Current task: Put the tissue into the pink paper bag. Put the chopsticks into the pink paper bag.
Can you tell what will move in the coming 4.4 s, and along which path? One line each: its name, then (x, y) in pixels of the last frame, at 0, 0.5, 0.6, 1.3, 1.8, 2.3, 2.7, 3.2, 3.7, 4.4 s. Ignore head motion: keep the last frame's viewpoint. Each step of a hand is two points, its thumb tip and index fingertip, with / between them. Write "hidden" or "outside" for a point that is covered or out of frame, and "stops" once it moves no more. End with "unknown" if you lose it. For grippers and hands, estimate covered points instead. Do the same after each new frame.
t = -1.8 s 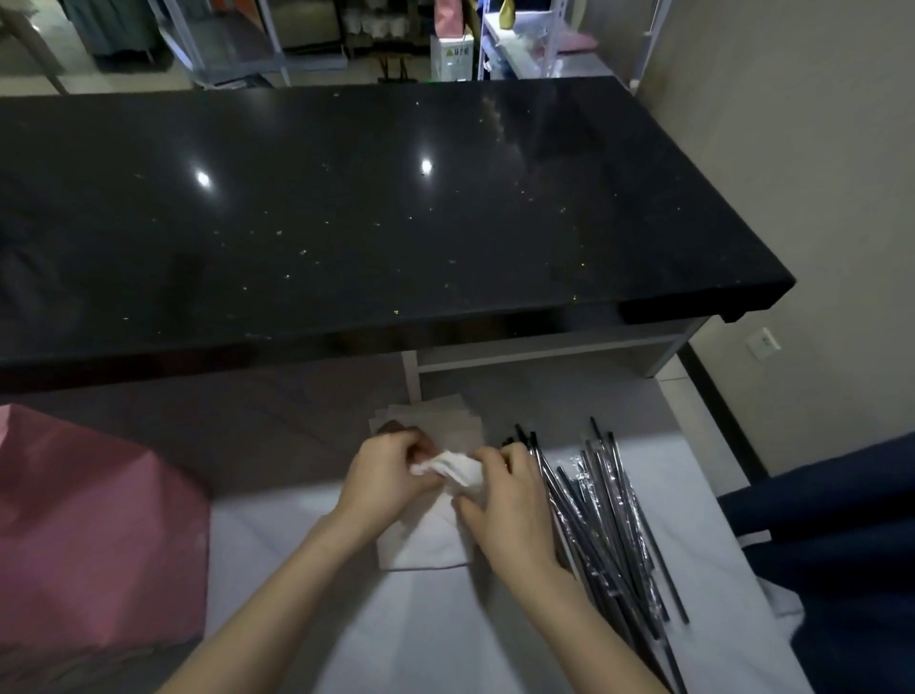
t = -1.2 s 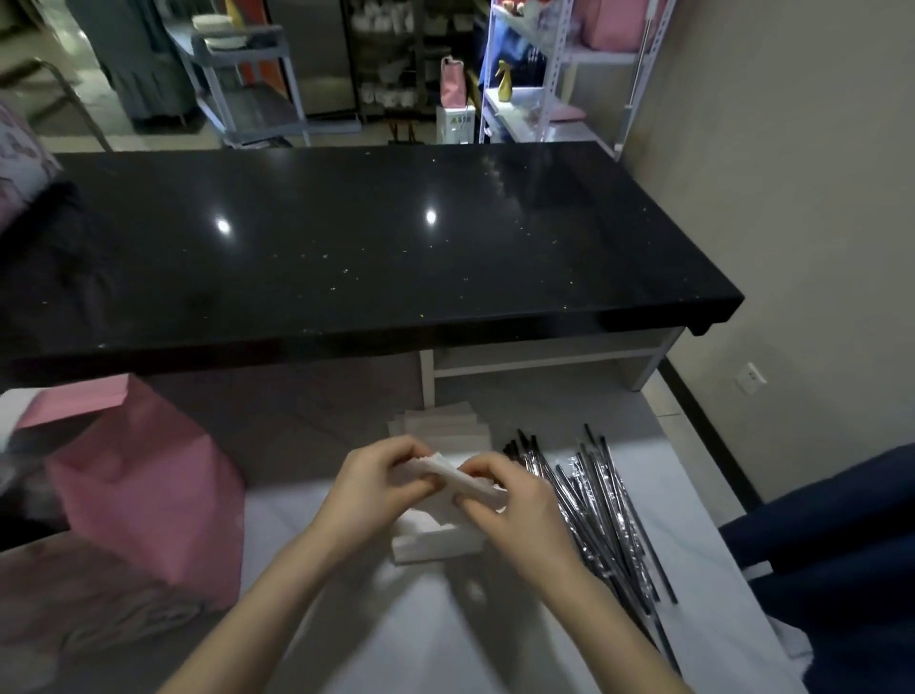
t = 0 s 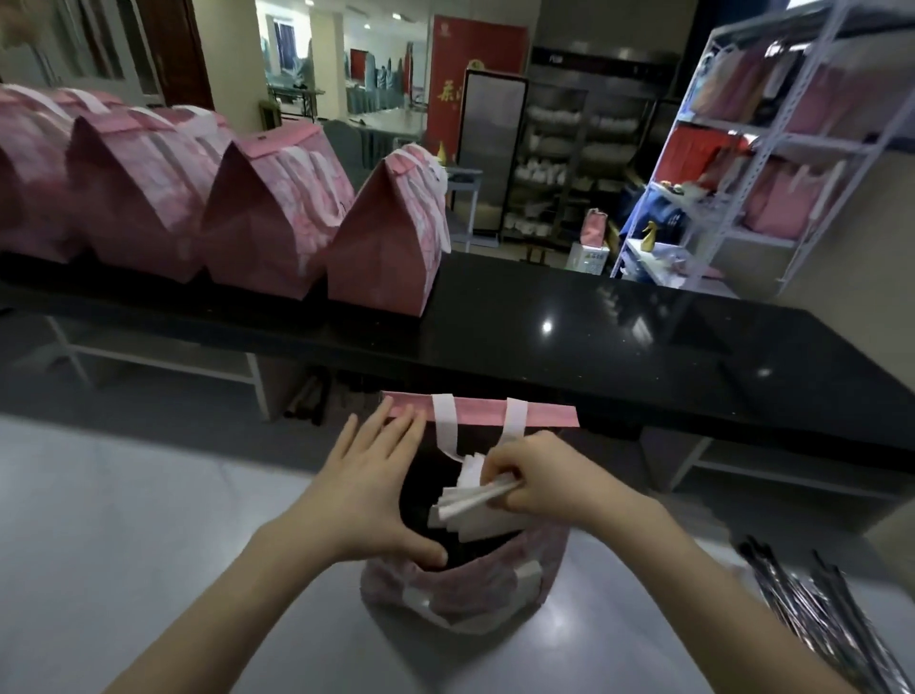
wrapped black chopsticks: hidden hidden hidden hidden hidden (877, 665) (894, 634) (700, 499) (434, 427) (434, 474)
pink bag with white handles: (465, 529) (470, 538) (472, 537) (335, 498) stops
left hand: (447, 554)/(419, 401) (444, 539)/(419, 400) (449, 530)/(420, 397) (723, 543)/(718, 541) (862, 654)/(863, 641) (850, 637)/(844, 622) (876, 618)/(878, 609) (669, 489)/(695, 487) (401, 435)/(413, 409) (411, 489)/(403, 421)
right hand: (491, 497)/(482, 491) (477, 498)/(472, 452) (481, 494)/(475, 442) (753, 574)/(744, 547) (883, 689)/(898, 676) outside/(910, 685) outside (715, 522)/(707, 504) (476, 432)/(464, 428) (484, 469)/(474, 463)

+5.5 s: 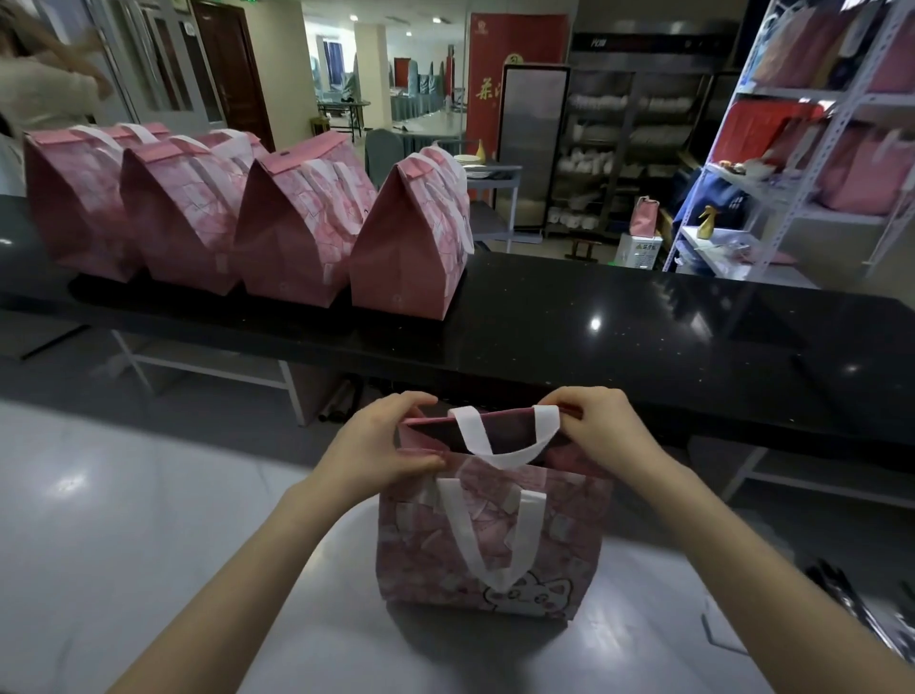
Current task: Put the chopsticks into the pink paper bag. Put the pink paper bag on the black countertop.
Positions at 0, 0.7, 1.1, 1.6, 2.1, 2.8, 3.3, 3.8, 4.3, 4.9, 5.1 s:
pink bag with white handles: (493, 522) (486, 532) (486, 532) (486, 533) (486, 546) (471, 538) (467, 532) (474, 540) (415, 578) (129, 603) (4, 564)
left hand: (446, 463)/(438, 400) (418, 468)/(419, 456) (416, 473)/(417, 457) (443, 458)/(446, 422) (479, 466)/(480, 463) (416, 483)/(415, 460) (408, 529)/(395, 531) (384, 655)/(375, 544) outside outside outside
right hand: (549, 413)/(534, 411) (568, 488)/(562, 468) (559, 487)/(555, 471) (559, 454)/(539, 427) (504, 471)/(494, 466) (570, 487)/(561, 472) (534, 436)/(540, 398) outside/(474, 576) outside outside outside

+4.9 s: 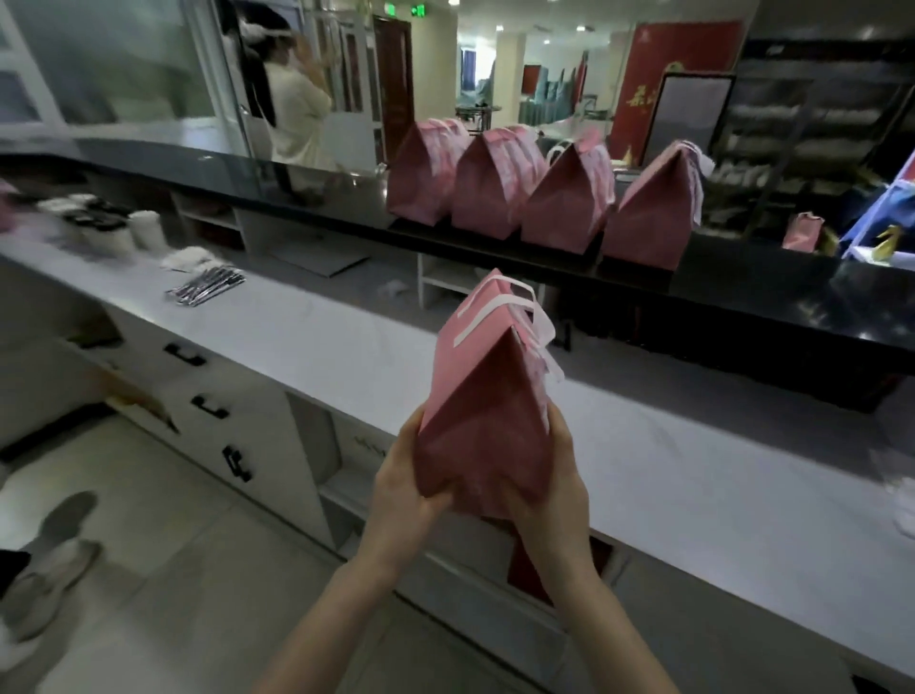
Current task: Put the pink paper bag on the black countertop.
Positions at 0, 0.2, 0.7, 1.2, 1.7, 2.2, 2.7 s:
pink bag with white handles: (486, 403) (398, 357) (217, 255) (253, 200) (318, 166) (348, 159) (359, 161)
left hand: (466, 491)/(439, 403) (381, 436)/(344, 361) (208, 319)/(167, 254) (241, 251)/(220, 195) (309, 201)/(294, 159) (338, 193)/(329, 158) (343, 198)/(337, 165)
right hand: (486, 471)/(548, 397) (418, 430)/(448, 345) (254, 321)/(251, 244) (269, 243)/(278, 189) (328, 202)/(339, 156) (350, 194)/(360, 155) (362, 197)/(372, 163)

